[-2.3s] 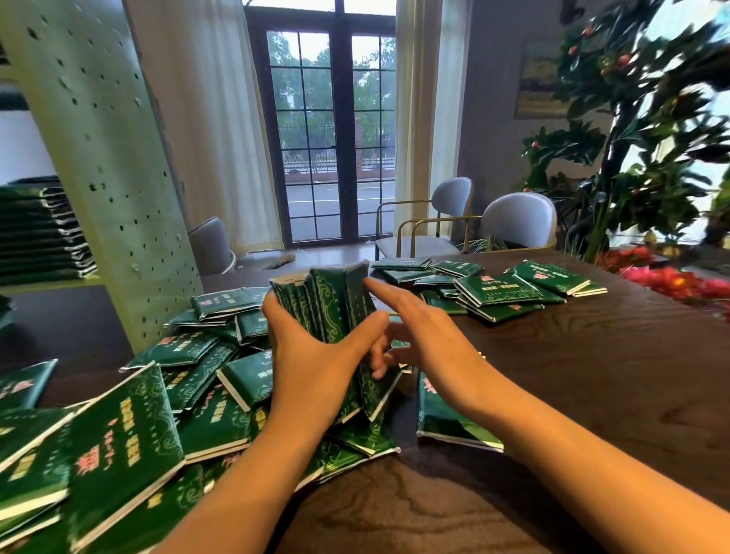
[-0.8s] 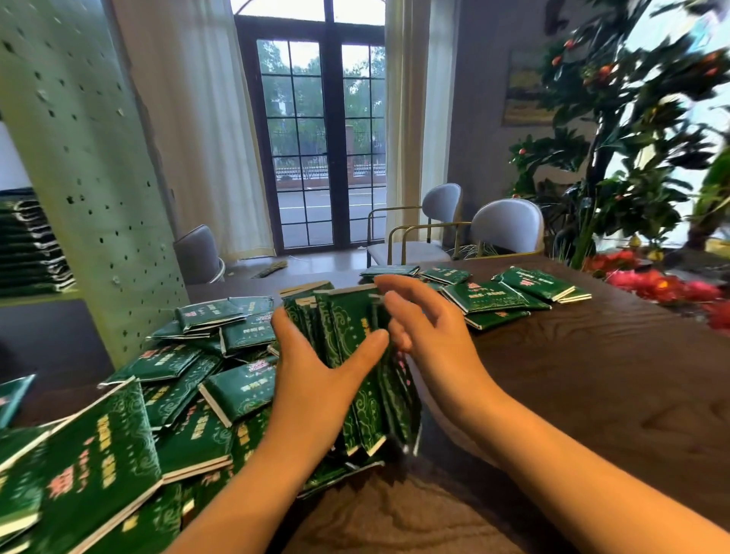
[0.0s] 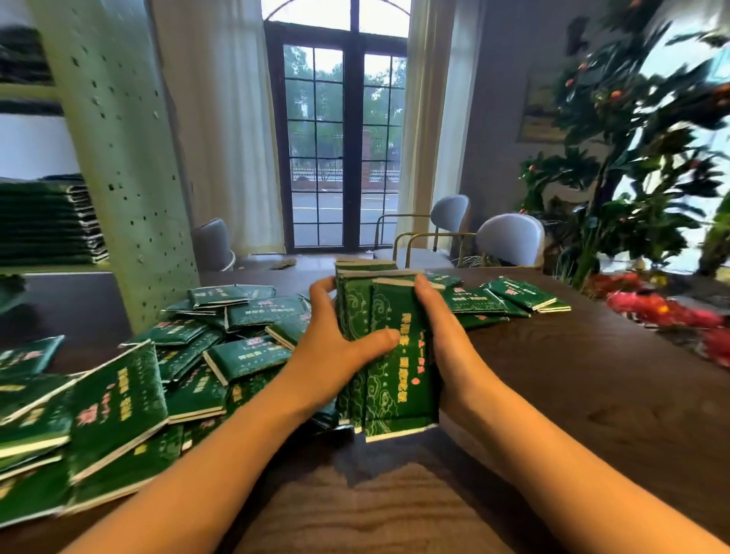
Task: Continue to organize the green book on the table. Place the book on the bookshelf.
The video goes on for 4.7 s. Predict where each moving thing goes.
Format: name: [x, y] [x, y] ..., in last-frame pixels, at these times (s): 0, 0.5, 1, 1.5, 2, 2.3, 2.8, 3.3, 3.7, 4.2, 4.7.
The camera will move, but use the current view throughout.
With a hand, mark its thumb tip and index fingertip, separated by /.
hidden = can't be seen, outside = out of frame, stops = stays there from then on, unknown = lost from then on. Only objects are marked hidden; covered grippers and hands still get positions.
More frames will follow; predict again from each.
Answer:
stack of green booklets: [386, 352] [407, 391] [410, 404] [416, 405] [318, 354] [215, 306] [40, 156] outside outside [3, 74] outside
green booklet: [399, 360] [425, 436] [435, 447] [438, 439] [306, 374] [143, 318] outside hidden hidden hidden hidden
left hand: [400, 337]/[354, 282] [437, 398]/[404, 343] [441, 389]/[387, 331] [455, 393]/[410, 350] [345, 357]/[302, 315] [177, 283]/[187, 285] outside outside outside outside outside
right hand: [402, 281]/[377, 290] [434, 375]/[442, 307] [424, 401]/[460, 302] [440, 373]/[441, 316] [309, 282]/[300, 293] [149, 216]/[144, 244] outside outside outside outside outside

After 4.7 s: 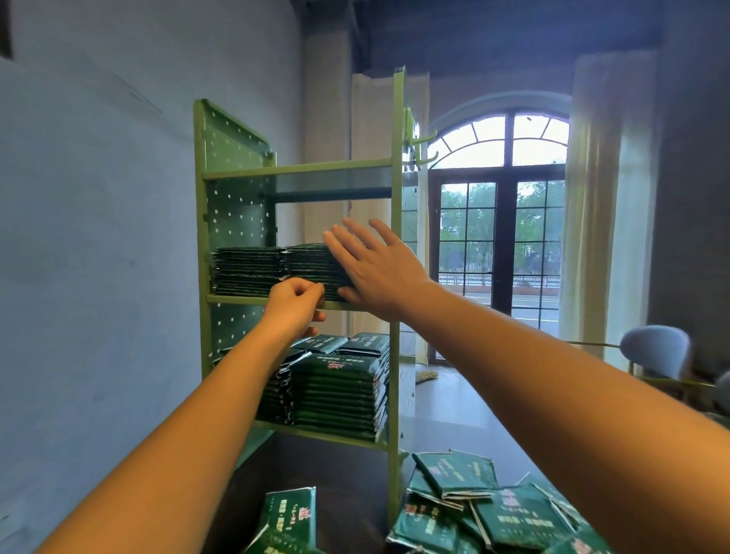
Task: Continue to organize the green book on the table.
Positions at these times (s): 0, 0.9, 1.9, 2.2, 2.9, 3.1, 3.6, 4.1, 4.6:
stack of green booklets: [317, 272] [332, 259] stops
left hand: [320, 282]/[327, 293] outside outside outside outside outside [600, 549]/[610, 551] outside/[589, 553] outside
right hand: [332, 282]/[325, 226] outside/[527, 513] outside outside outside outside outside outside outside

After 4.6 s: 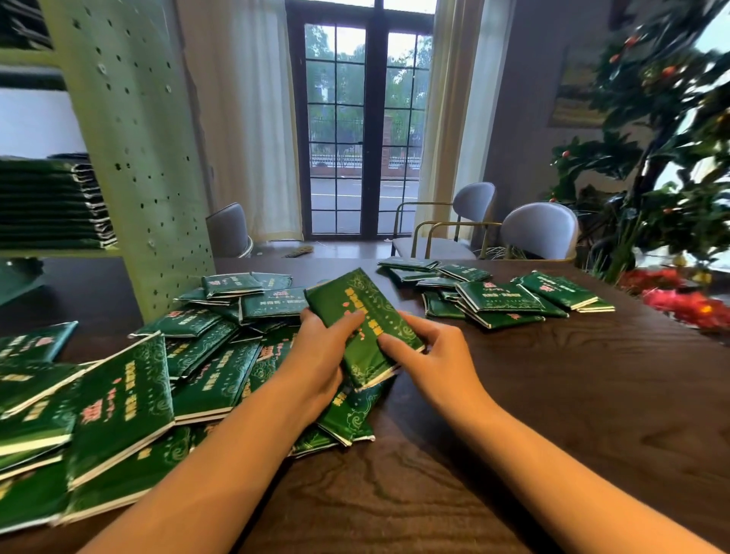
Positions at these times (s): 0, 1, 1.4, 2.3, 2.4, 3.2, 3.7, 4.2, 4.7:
stack of green booklets: [359, 329] [316, 320] [320, 322] [358, 348] [359, 352] [322, 310] [320, 311] [326, 320] [355, 337]
green booklet: [363, 326] [316, 315] [321, 317] [358, 346] [359, 350] hidden hidden hidden hidden
green booklet: [348, 409] [344, 399] [346, 405] [416, 353] [412, 357] [319, 305] [316, 307] [324, 315] [356, 336]
green booklet: hidden [389, 331] [389, 331] hidden hidden [380, 348] [395, 358] [417, 327] [433, 329]
left hand: [359, 311]/[351, 306] [308, 300]/[304, 304] [314, 300]/[309, 305] [366, 318]/[373, 319] [371, 312]/[380, 319] [305, 284]/[322, 289] [307, 283]/[323, 289] [317, 296]/[315, 302] [356, 311]/[357, 310]
right hand: [379, 334]/[371, 318] [358, 387]/[368, 320] [370, 377]/[366, 328] [430, 312]/[436, 263] [424, 314]/[431, 262] [384, 350]/[377, 326] [392, 358]/[423, 311] [418, 325]/[441, 271] [445, 293]/[454, 271]

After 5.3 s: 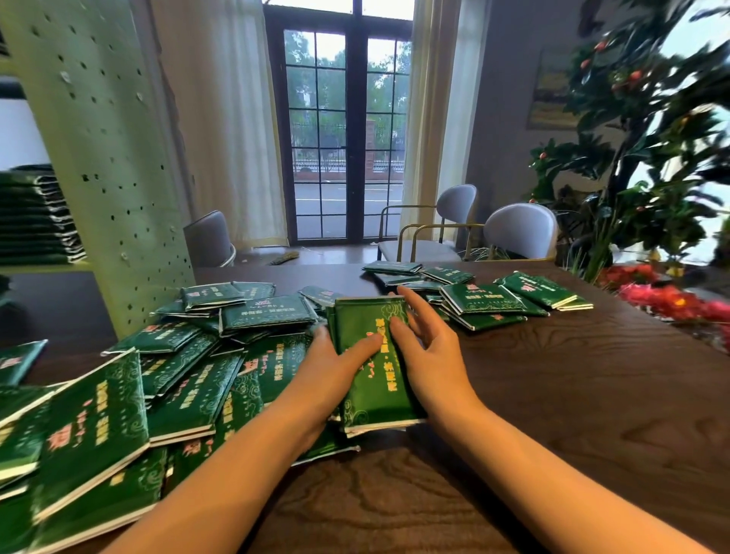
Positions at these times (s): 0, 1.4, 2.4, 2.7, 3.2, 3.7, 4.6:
stack of green booklets: [376, 363] [340, 343] [336, 340] [345, 341] [358, 347] stops
green booklet: [379, 363] [340, 339] [336, 336] [345, 338] [359, 344] stops
green booklet: [538, 290] [538, 290] [538, 290] [538, 290] [538, 290] [556, 294] [558, 293]
green booklet: [481, 298] hidden [479, 313] [480, 342] [471, 351] stops
green booklet: hidden hidden hidden hidden hidden [511, 285] [488, 295]
left hand: [380, 335]/[365, 328] [335, 313]/[338, 317] [322, 319]/[331, 319] [342, 313]/[346, 318] [358, 319]/[361, 314] [364, 321]/[371, 318] [358, 320]/[360, 318]
right hand: [390, 320]/[392, 284] [410, 283]/[420, 263] [380, 301]/[388, 284] [362, 320]/[368, 299] [485, 283]/[496, 275] [507, 298]/[520, 286] [495, 298]/[522, 292]

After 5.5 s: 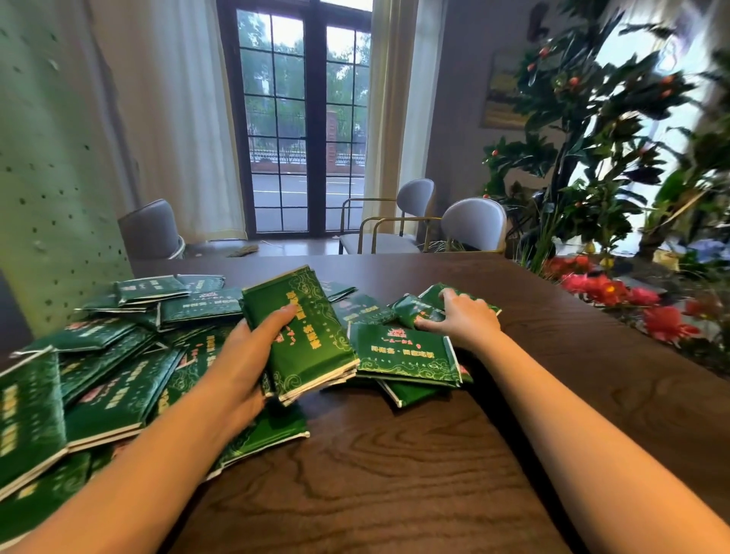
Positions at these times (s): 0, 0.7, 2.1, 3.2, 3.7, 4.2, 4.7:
stack of green booklets: [300, 334] [296, 335] [278, 327] [288, 344] [295, 427] [281, 502] [291, 505]
green booklet: [451, 303] [408, 266] [274, 318] hidden hidden hidden hidden
green booklet: [404, 352] [404, 352] [390, 363] [301, 343] [299, 450] outside outside
green booklet: [415, 311] hidden [455, 307] stops
left hand: [300, 306]/[304, 304] [296, 306]/[308, 314] [284, 301]/[278, 299] [315, 291]/[280, 301] [311, 416]/[256, 349] [300, 490]/[267, 363] [237, 480]/[319, 389]
right hand: [415, 319]/[445, 298] [419, 271]/[414, 270] [383, 369]/[370, 311] [320, 281]/[288, 297] [319, 350]/[327, 320] [280, 447]/[315, 332] [263, 476]/[291, 364]

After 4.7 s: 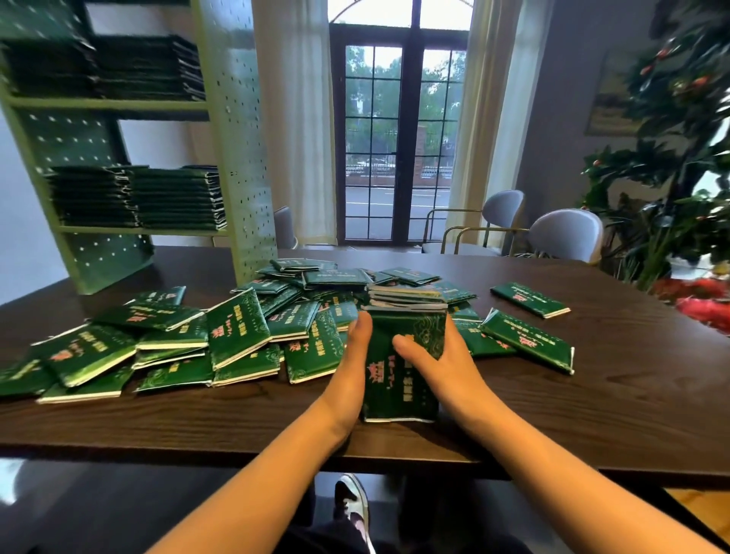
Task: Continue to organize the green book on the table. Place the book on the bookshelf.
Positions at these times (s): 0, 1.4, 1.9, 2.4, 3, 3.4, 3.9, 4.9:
stack of green booklets: [404, 359] outside outside outside outside outside outside outside
green booklet: [404, 366] outside outside hidden hidden hidden hidden hidden
left hand: [389, 318]/[417, 315] outside/[114, 23] outside outside outside outside outside [216, 69]/[225, 83]
right hand: [389, 343]/[399, 301] outside outside outside outside outside outside [231, 97]/[216, 95]

